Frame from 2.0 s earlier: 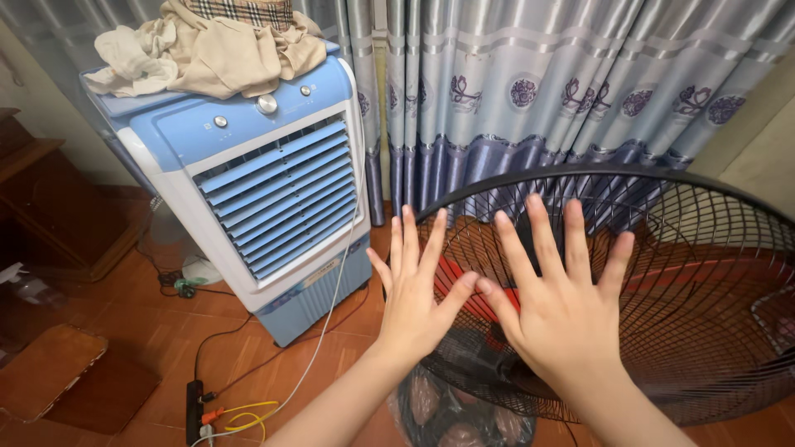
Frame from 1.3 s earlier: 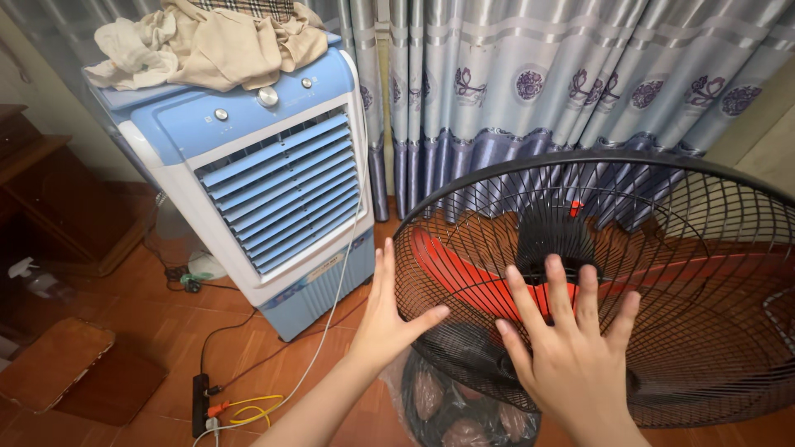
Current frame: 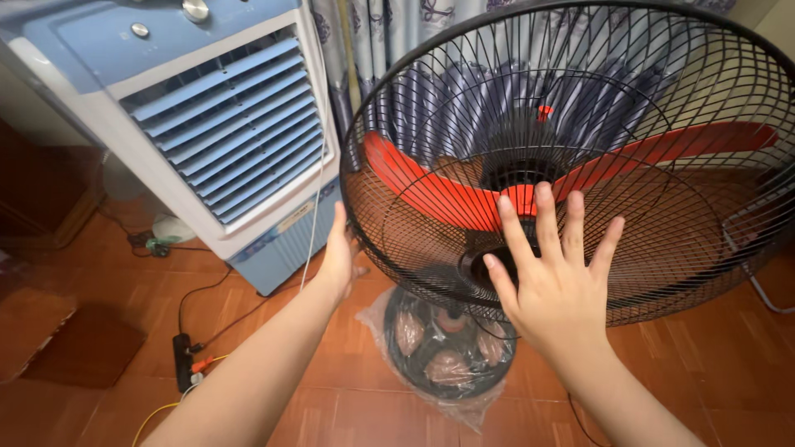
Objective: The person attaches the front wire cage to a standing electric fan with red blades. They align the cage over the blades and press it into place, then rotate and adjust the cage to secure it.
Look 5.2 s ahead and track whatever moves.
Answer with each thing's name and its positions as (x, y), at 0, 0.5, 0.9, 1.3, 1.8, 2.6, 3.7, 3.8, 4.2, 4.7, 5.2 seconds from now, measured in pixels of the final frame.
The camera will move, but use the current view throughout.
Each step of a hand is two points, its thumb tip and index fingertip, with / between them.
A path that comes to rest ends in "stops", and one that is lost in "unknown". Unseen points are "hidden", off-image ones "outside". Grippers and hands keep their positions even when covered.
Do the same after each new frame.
black wire fan cage: (547, 180) (549, 180) (550, 172) (535, 174) (537, 189) (523, 202) (523, 202) (514, 204) (515, 207) (512, 214) (518, 214)
left hand: (339, 206)/(357, 215) (339, 202)/(361, 206) (344, 230)/(357, 220) (342, 225)/(356, 221) (344, 231)/(349, 216) (366, 256)/(355, 226) (344, 258)/(354, 233) (356, 251)/(350, 225) (377, 237)/(384, 224) (376, 245)/(383, 232) (381, 239)/(383, 231)
right hand: (489, 259)/(506, 201) (483, 253)/(496, 198) (454, 261)/(457, 211) (400, 283)/(393, 241) (395, 286)/(376, 255) (387, 279)/(374, 256) (390, 248)/(388, 241) (397, 248)/(391, 234) (408, 252)/(406, 241) (401, 256)/(403, 244) (412, 256)/(417, 247)

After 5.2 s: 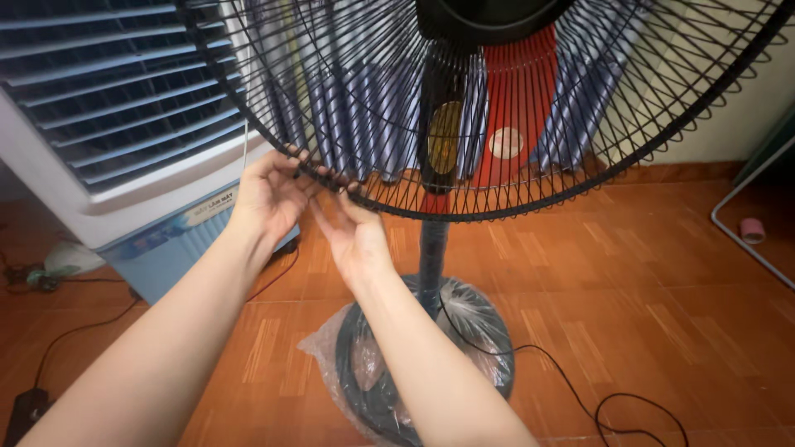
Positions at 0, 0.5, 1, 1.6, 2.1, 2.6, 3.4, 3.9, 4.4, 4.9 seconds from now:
black wire fan cage: (478, 56) (476, 55) (469, 52) (474, 43) (481, 33) (487, 41) (477, 12) (482, 12) stops
left hand: (290, 164)/(294, 154) (279, 163)/(285, 141) (252, 131)/(254, 121) (224, 98)/(217, 97) (222, 103)/(221, 86) (208, 94)/(213, 65) (239, 137)/(252, 108) (203, 128)/(263, 113) (278, 150)/(271, 127) (273, 154)/(269, 132)
right hand: (342, 193)/(349, 183) (400, 220)/(397, 209) (400, 214)/(392, 204) (418, 223)/(420, 213) (438, 226)/(437, 216) (449, 227)/(454, 213) (504, 219)/(499, 214) (586, 192)/(542, 181) (577, 191)/(568, 191) (580, 191)/(572, 192)

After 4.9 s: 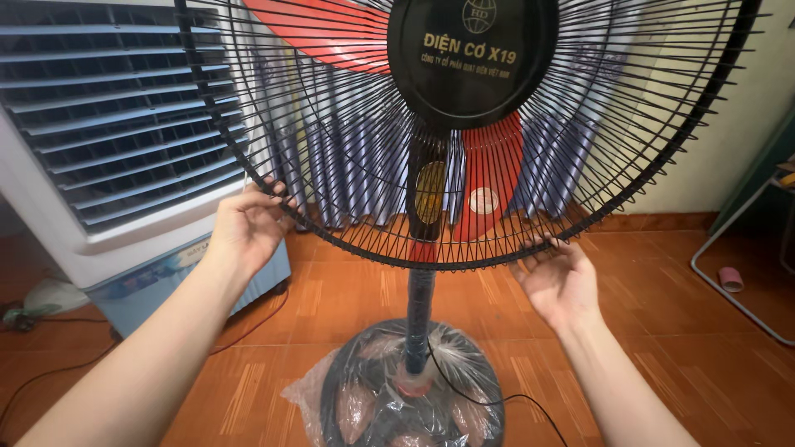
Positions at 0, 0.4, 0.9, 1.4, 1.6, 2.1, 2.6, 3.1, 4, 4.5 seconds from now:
black wire fan cage: (466, 87) (459, 81) (461, 80) (463, 82) (455, 66) (451, 49) (458, 29) (451, 19) (400, 104) (407, 28)
left hand: (271, 199)/(269, 180) (214, 123)/(226, 107) (215, 127)/(214, 105) (185, 92)/(196, 92) (157, 25)/(192, 34) (181, 49)/(222, 48) outside outside outside outside
right hand: (559, 239)/(552, 239) (645, 197)/(630, 193) (644, 188)/(644, 186) (673, 176)/(647, 173) (718, 122)/(691, 122) (744, 73)/(715, 81) (745, 64)/(717, 76) (712, 63)/(681, 68) (710, 91)/(672, 105) (709, 116)/(679, 119)

